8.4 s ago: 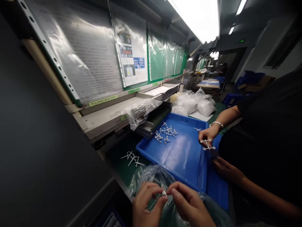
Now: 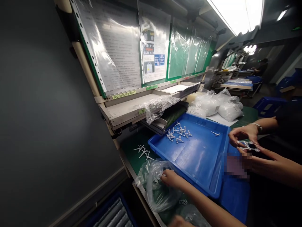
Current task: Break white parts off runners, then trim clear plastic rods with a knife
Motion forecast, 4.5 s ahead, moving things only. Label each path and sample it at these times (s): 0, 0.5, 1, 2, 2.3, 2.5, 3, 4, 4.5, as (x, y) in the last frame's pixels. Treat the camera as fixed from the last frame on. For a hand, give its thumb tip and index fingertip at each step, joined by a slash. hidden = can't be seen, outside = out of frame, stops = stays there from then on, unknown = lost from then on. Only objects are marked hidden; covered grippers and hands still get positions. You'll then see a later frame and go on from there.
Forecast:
clear plastic bag: (158, 186) (169, 175) (161, 182) (166, 177) stops
handful of small white plastic parts: hidden hidden (173, 180) (215, 200) (207, 203) (204, 201) (201, 203) stops
left hand: (176, 206)/(179, 200) (166, 175)/(169, 178) (152, 170)/(153, 175) (198, 198)/(198, 195) (193, 187)/(201, 185) (196, 188)/(206, 185) (196, 187)/(203, 184) (192, 183)/(206, 178) (191, 181)/(210, 177)

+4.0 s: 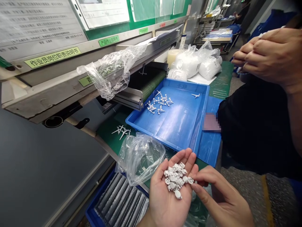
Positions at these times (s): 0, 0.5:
right hand: (193, 184)/(191, 183) (198, 184)/(198, 181)

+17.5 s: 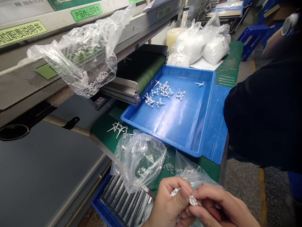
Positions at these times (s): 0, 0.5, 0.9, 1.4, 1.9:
clear plastic bag: (140, 160) (140, 160) (140, 160) (133, 161) (135, 164)
handful of small white plastic parts: (175, 193) (174, 194) (167, 192) (155, 191) (145, 190)
left hand: (185, 189)/(191, 204) (184, 191)/(189, 202) (180, 185)/(187, 195) (144, 176)/(149, 169) (149, 170)/(155, 172)

